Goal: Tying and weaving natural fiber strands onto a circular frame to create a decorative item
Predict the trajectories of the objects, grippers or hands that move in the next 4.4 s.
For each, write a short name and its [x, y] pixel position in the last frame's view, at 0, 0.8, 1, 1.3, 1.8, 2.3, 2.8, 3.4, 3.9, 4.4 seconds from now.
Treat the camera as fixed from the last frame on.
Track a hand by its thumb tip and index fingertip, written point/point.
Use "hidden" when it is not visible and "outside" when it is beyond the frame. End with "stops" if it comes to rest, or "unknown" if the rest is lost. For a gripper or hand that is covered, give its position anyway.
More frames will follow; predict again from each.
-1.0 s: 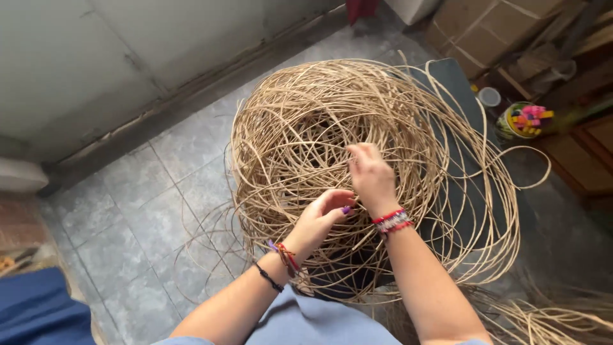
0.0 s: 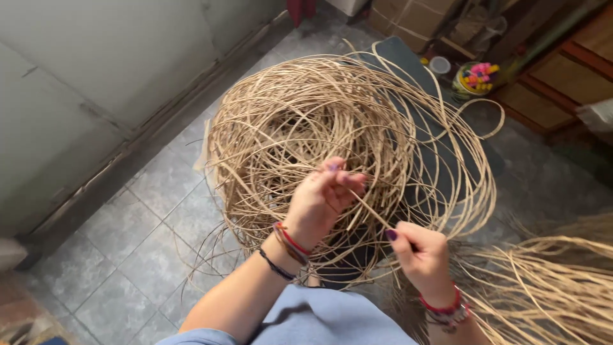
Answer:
single tan fiber strand: [370, 210] [405, 221] [399, 215] [414, 218] [429, 235] [450, 265] [446, 327] outside [514, 344] [529, 339]
left hand: [337, 169]/[346, 165] [410, 200]/[426, 186] [381, 169]/[400, 155] [389, 174]/[411, 174] [387, 188]/[387, 199] [411, 223]/[413, 229] [432, 269]/[432, 277] outside [508, 307]/[499, 323] [500, 267]/[509, 287]
right hand: [392, 232]/[405, 255] [403, 235]/[412, 214] [410, 233]/[406, 228] [431, 239]/[419, 225] [488, 275]/[477, 273] [503, 329]/[491, 319] outside outside outside outside

